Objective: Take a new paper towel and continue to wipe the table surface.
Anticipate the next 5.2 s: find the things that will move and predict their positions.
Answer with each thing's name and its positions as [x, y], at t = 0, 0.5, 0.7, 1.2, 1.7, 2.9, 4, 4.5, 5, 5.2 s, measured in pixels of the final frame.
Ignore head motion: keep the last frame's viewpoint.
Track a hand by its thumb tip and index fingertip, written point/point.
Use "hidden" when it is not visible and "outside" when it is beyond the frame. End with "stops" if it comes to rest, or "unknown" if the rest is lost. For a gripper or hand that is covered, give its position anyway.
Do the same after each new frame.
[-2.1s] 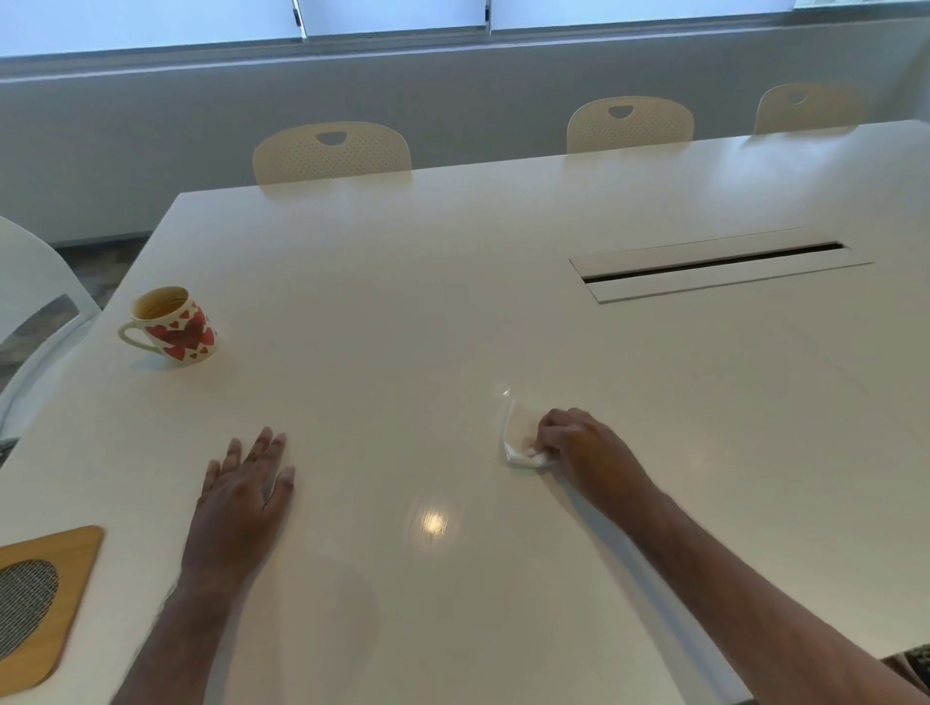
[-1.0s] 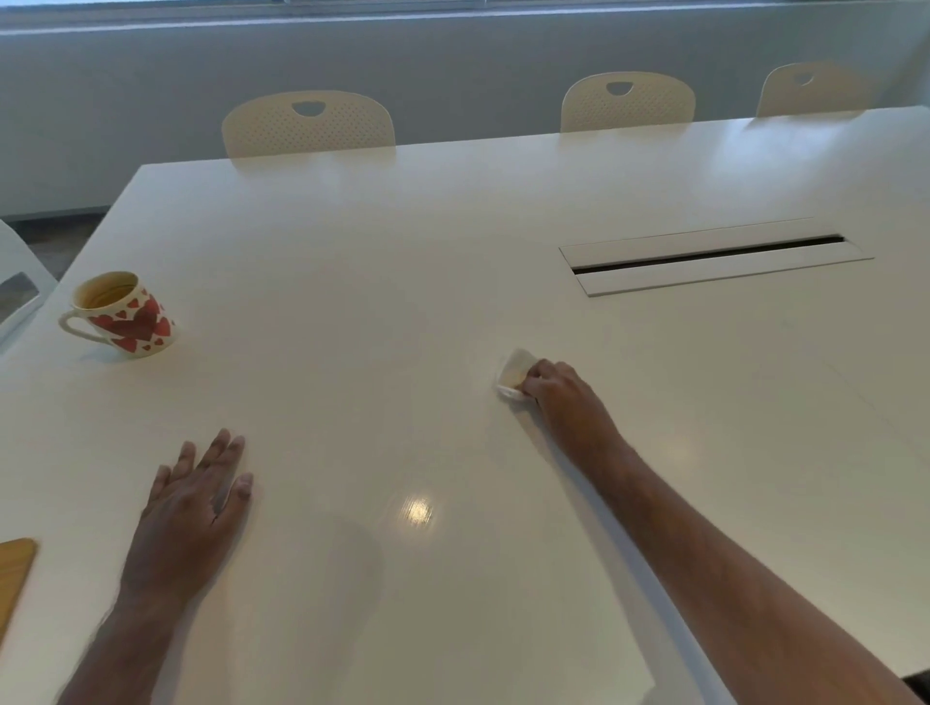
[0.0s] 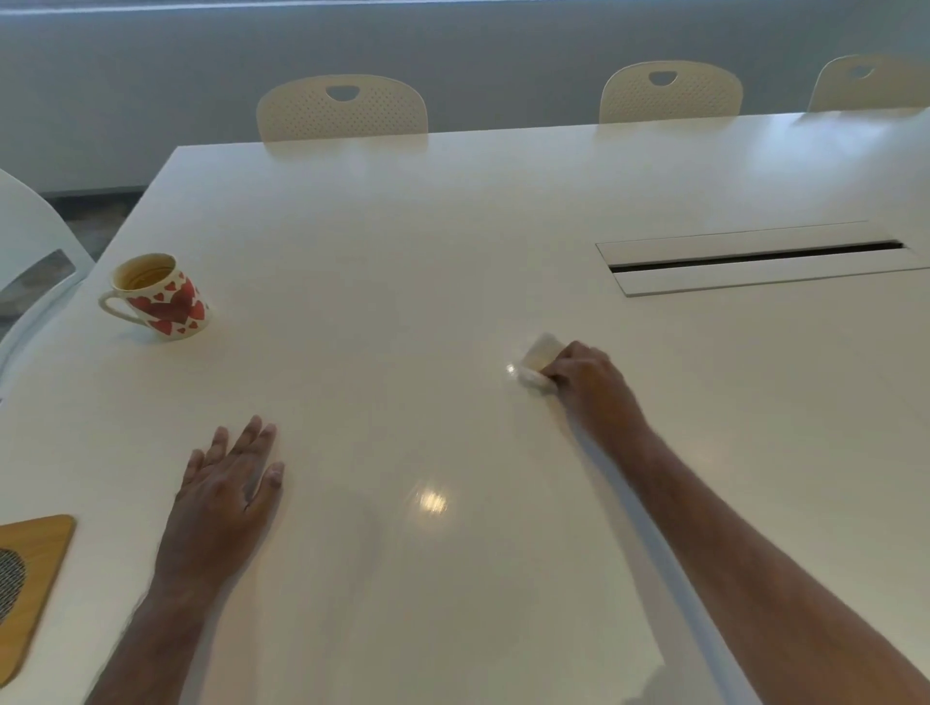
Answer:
stained white paper towel: [538, 363] [420, 422] [407, 521] [405, 417] [443, 510] [422, 603] [581, 519] [376, 596] outside [314, 593]
right hand: [548, 386]/[541, 386] [434, 450]/[429, 455] [436, 532]/[416, 542] [424, 440]/[411, 440] [475, 521]/[454, 528] [454, 639]/[430, 636] [608, 559]/[593, 547] [409, 628]/[383, 625] outside [345, 606]/[328, 615]

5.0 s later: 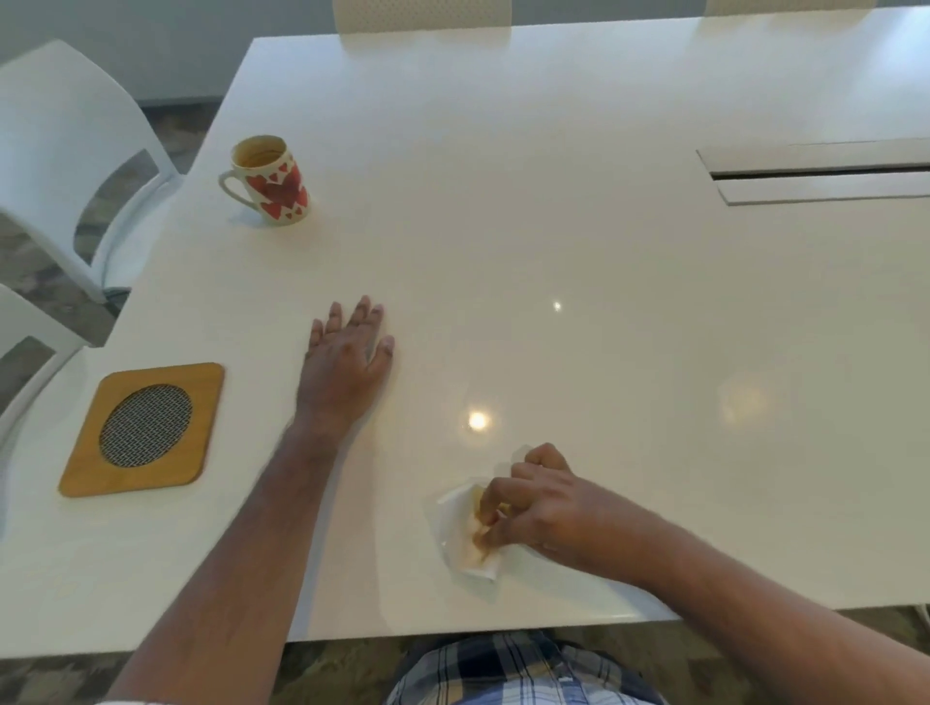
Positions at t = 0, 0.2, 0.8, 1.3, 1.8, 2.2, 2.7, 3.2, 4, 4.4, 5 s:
stained white paper towel: [464, 529] [434, 437] [419, 484] [390, 356] [502, 270] [372, 406] [584, 238] [433, 348] [464, 384] [552, 322] [518, 237]
left hand: [385, 343]/[376, 309] [384, 341]/[375, 308] [343, 351]/[328, 315] [336, 350]/[319, 314] [333, 351]/[319, 316] [331, 354]/[319, 318] [333, 353]/[320, 316] [333, 353]/[320, 317] [333, 354]/[321, 318] [334, 354]/[322, 319] [325, 352]/[319, 319]
right hand: [508, 548]/[482, 543] [461, 450]/[446, 456] [445, 496]/[424, 499] [415, 372]/[400, 375] [506, 298]/[501, 293] [411, 426]/[384, 427] [592, 271]/[584, 271] [450, 381]/[438, 376] [488, 412]/[470, 410] [560, 350]/[548, 351] [528, 266]/[521, 273]

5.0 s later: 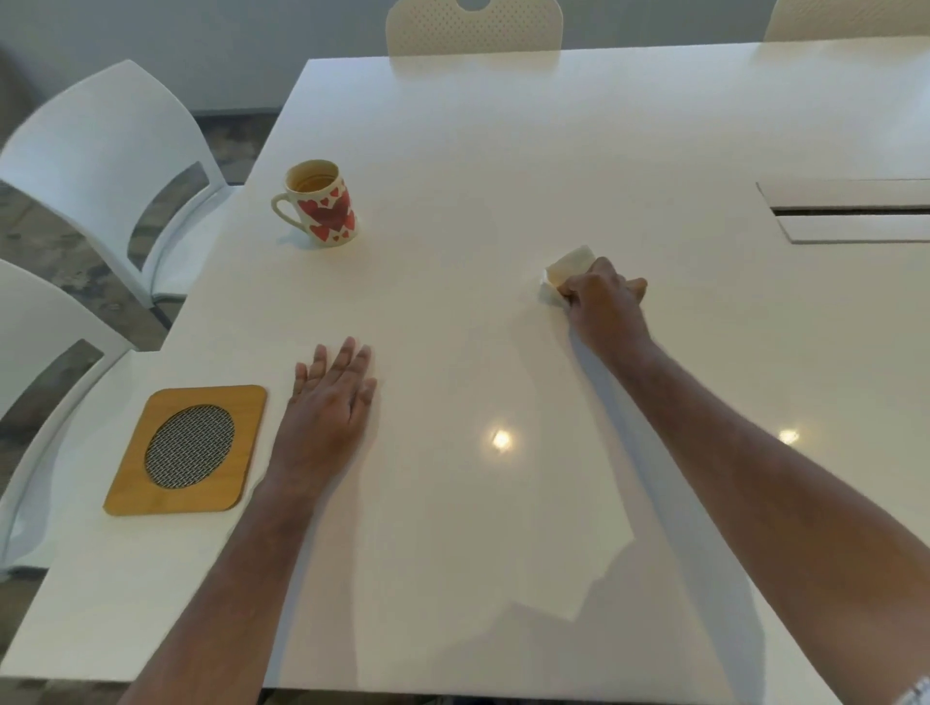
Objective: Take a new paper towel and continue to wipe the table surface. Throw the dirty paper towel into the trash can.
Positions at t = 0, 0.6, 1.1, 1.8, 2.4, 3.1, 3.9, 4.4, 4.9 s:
stained white paper towel: [568, 272] [395, 356] [423, 518] [484, 527] [591, 434] [545, 429] [363, 431] [204, 480] [33, 594]
left hand: [367, 382]/[363, 347] [322, 390]/[325, 353] [324, 393]/[326, 356] [337, 399]/[329, 364] [361, 398]/[338, 370] [393, 426]/[367, 392] [198, 506]/[161, 465] outside outside
right hand: [577, 302]/[568, 308] [416, 383]/[396, 389] [453, 524]/[420, 533] [536, 569]/[505, 558] [644, 484]/[622, 477] [595, 461]/[568, 459] [314, 471]/[303, 466] [93, 554]/[85, 546] outside

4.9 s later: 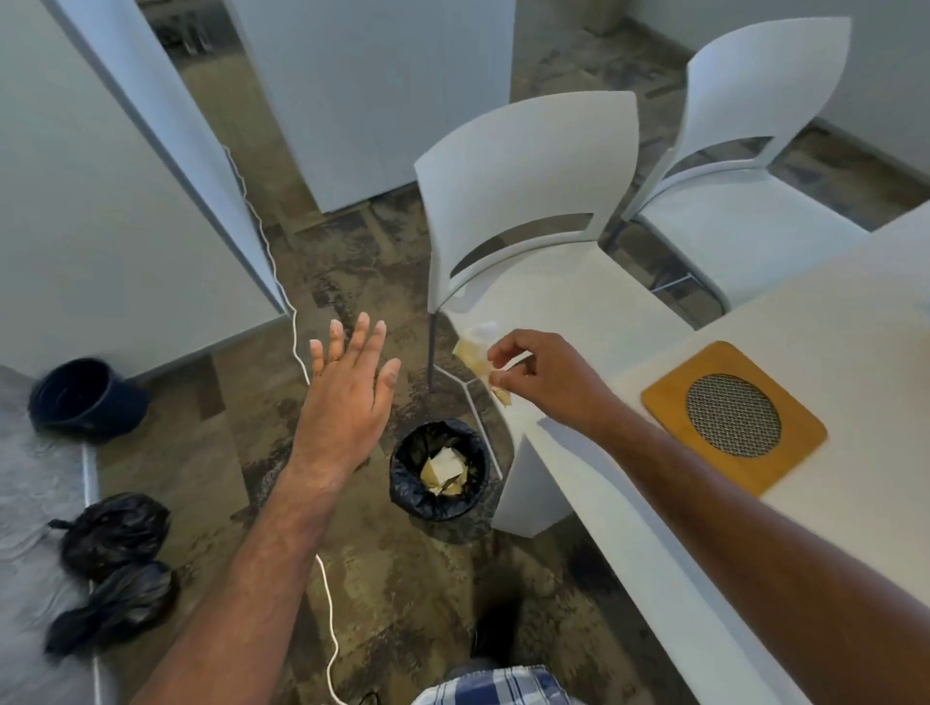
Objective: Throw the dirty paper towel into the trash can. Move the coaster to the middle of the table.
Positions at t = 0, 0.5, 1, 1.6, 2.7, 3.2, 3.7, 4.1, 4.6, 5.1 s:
stained white paper towel: [481, 359] [440, 393] [452, 468] [452, 468] hidden hidden hidden hidden hidden hidden
square wooden coaster with mesh center: [734, 416] [734, 416] [734, 416] [734, 416] [734, 416] [733, 418] [727, 416] [771, 435] [881, 522] outside
left hand: [391, 360]/[377, 321] [361, 364]/[343, 327] [407, 347]/[392, 309] [553, 354]/[539, 307] [714, 386]/[698, 346] [728, 372]/[702, 336] [724, 361]/[700, 333] [766, 378]/[741, 350] [907, 471]/[870, 425] outside
right hand: [494, 379]/[492, 365] [443, 390]/[440, 369] [488, 344]/[487, 340] [610, 384]/[605, 374] [769, 473]/[822, 441] [839, 464]/[832, 439] [839, 471]/[851, 453] outside/[926, 486] outside outside

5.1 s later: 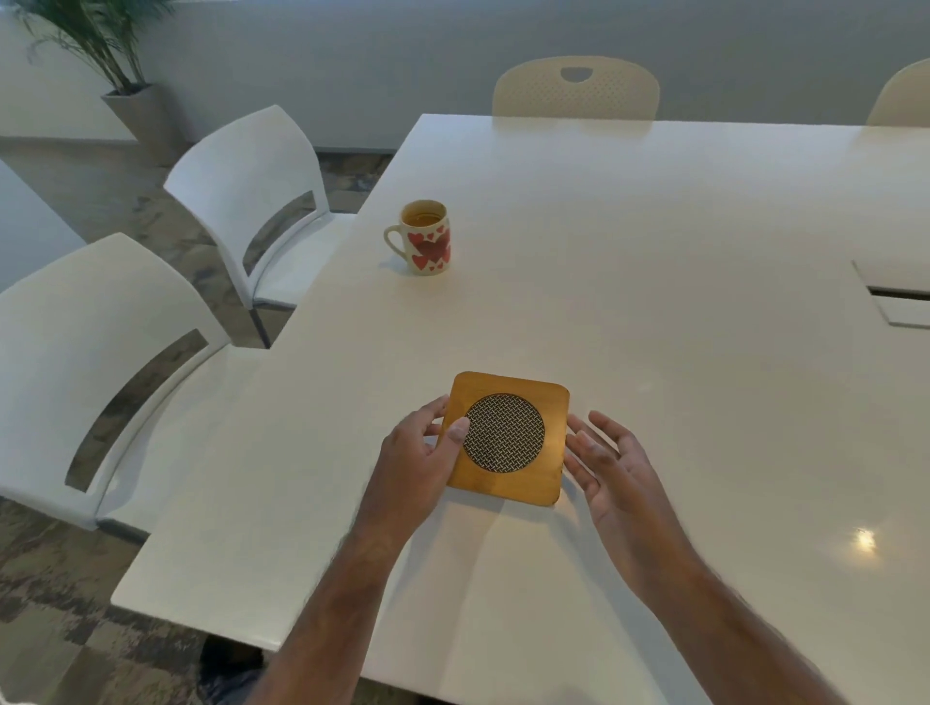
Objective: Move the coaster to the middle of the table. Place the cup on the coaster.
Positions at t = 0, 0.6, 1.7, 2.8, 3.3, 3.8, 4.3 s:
square wooden coaster with mesh center: [504, 433] [601, 464] [627, 481] stops
left hand: [458, 413]/[444, 390] [568, 445]/[539, 411] [605, 473]/[579, 439] [456, 298]/[445, 291] [394, 244]/[384, 242] [385, 228]/[381, 229] [389, 223]/[394, 230]
right hand: [580, 444]/[586, 411] [700, 477]/[700, 448] [736, 484]/[738, 451] [520, 338]/[534, 315] [447, 281]/[468, 263] [413, 249]/[453, 232] [403, 244]/[440, 217]

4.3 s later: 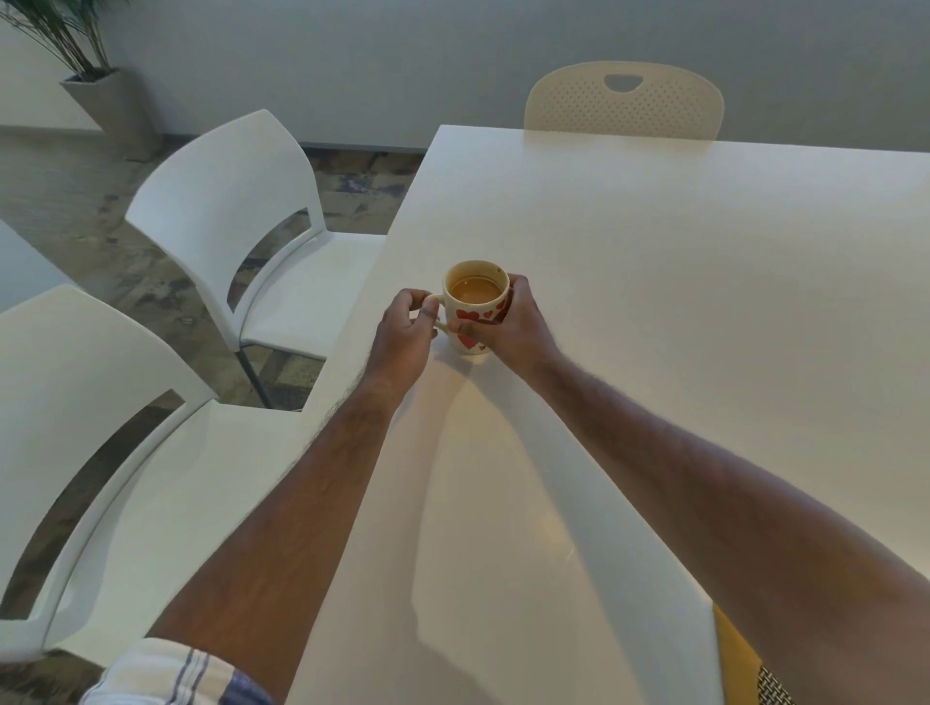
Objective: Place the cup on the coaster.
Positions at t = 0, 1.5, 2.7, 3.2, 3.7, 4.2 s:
mug with red hearts: [475, 307] [622, 351] [883, 596] [916, 687] outside outside
left hand: [429, 294]/[433, 298] [563, 333]/[562, 332] [799, 563]/[795, 555] [839, 658]/[822, 636] [829, 689]/[823, 678] [816, 698]/[817, 692]
right hand: [449, 324]/[493, 281] [598, 373]/[647, 312] [884, 677]/outside outside outside outside

